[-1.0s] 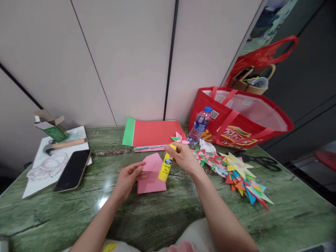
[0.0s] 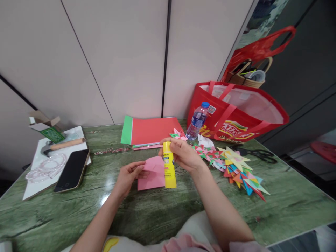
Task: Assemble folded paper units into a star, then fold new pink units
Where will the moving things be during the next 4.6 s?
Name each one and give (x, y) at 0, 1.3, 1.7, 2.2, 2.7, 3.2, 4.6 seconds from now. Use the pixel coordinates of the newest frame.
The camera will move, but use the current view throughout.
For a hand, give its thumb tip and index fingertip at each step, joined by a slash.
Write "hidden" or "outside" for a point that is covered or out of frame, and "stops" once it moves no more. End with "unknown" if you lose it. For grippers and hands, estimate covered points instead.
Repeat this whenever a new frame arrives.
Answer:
yellow glue stick: (169, 165) (166, 165) (166, 162) (198, 138) (194, 137) (186, 146) (185, 144)
folded pink paper unit: (154, 167) (153, 166) (153, 165) (155, 165) (154, 165) (154, 165) (152, 147)
left hand: (145, 166)/(146, 163) (145, 167)/(146, 163) (146, 168)/(147, 164) (145, 167)/(146, 164) (145, 167)/(147, 164) (145, 167)/(145, 162) (148, 160)/(145, 150)
right hand: (170, 144)/(159, 144) (169, 144)/(159, 140) (170, 142)/(162, 137) (199, 135)/(200, 131) (199, 136)/(198, 131) (193, 144)/(189, 140) (150, 156)/(151, 156)

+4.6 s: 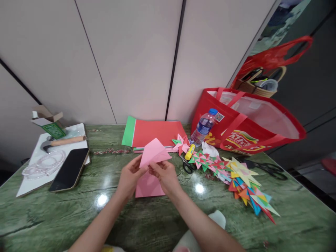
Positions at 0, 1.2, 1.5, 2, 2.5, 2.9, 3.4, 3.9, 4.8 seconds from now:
folded pink paper unit: (154, 153) (156, 154) (155, 156) (154, 159) (148, 167) (147, 170) (146, 177) (143, 176) (143, 182)
left hand: (149, 167)/(147, 155) (148, 168)/(149, 169) (149, 169)/(151, 166) (148, 169)/(149, 169) (141, 163)/(141, 161) (142, 164)/(144, 163) (145, 168)/(146, 169) (144, 167)/(146, 167) (146, 169)/(145, 168)
right hand: (152, 162)/(153, 162) (152, 164)/(153, 164) (151, 166)/(152, 165) (153, 163)/(155, 164) (145, 173)/(147, 174) (152, 166)/(153, 158) (153, 169)/(149, 168) (148, 172)/(144, 173) (145, 178)/(149, 174)

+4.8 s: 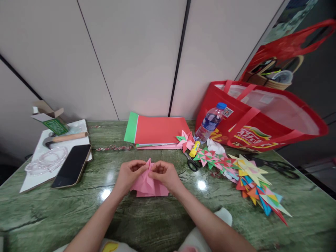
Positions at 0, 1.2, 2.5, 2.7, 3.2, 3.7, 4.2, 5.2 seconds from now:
folded pink paper unit: (146, 179) (147, 178) (149, 179) (150, 180) (151, 182) (153, 183) (151, 178) (150, 182)
left hand: (149, 166)/(148, 165) (152, 172)/(151, 172) (154, 177)/(147, 177) (154, 178)/(146, 178) (156, 180)/(145, 182) (158, 182)/(151, 185) (156, 176)/(149, 180) (149, 165)/(147, 171)
right hand: (148, 176)/(152, 171) (149, 173)/(153, 168) (153, 166)/(151, 166) (152, 166)/(151, 167) (153, 165)/(154, 170) (155, 163)/(156, 170) (153, 165)/(152, 166) (149, 171)/(152, 174)

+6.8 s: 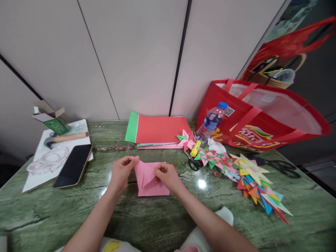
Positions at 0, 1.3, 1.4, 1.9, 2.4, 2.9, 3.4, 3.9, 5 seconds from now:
folded pink paper unit: (146, 174) (150, 179) (149, 177) (151, 177) (150, 175) (150, 175) (150, 174) (151, 174) (151, 170)
left hand: (141, 158)/(137, 162) (150, 165)/(151, 163) (151, 167)/(151, 165) (153, 169)/(151, 169) (149, 166)/(148, 168) (149, 166)/(149, 168) (150, 166)/(150, 167) (151, 167)/(152, 168) (151, 165)/(153, 170)
right hand: (155, 172)/(155, 174) (149, 171)/(152, 174) (152, 167)/(152, 171) (152, 169)/(152, 167) (152, 168)/(155, 165) (153, 167)/(153, 167) (154, 166)/(153, 167) (151, 171)/(153, 170) (156, 168)/(154, 162)

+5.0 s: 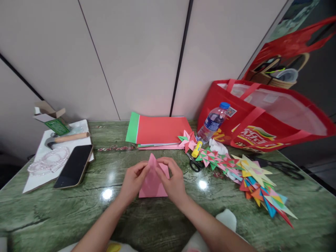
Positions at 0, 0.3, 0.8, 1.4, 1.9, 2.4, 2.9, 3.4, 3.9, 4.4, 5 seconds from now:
folded pink paper unit: (152, 171) (156, 178) (157, 187) (161, 193) (162, 193) (162, 193) (162, 192) (160, 192) (162, 193) stops
left hand: (151, 166)/(154, 171) (155, 171)/(153, 181) (150, 167)/(152, 173) (152, 173)/(152, 176) (152, 173)/(152, 177) (153, 174)/(153, 178) (153, 173)/(152, 177) (154, 171)/(153, 176) (155, 172)/(154, 177) (155, 173)/(154, 176) (155, 174)/(153, 178)
right hand: (157, 169)/(155, 163) (155, 169)/(154, 171) (153, 174)/(151, 177) (153, 182)/(151, 183) (153, 183)/(151, 184) (153, 184)/(151, 185) (152, 183)/(152, 184) (152, 175)/(152, 181) (153, 178)/(153, 183) stops

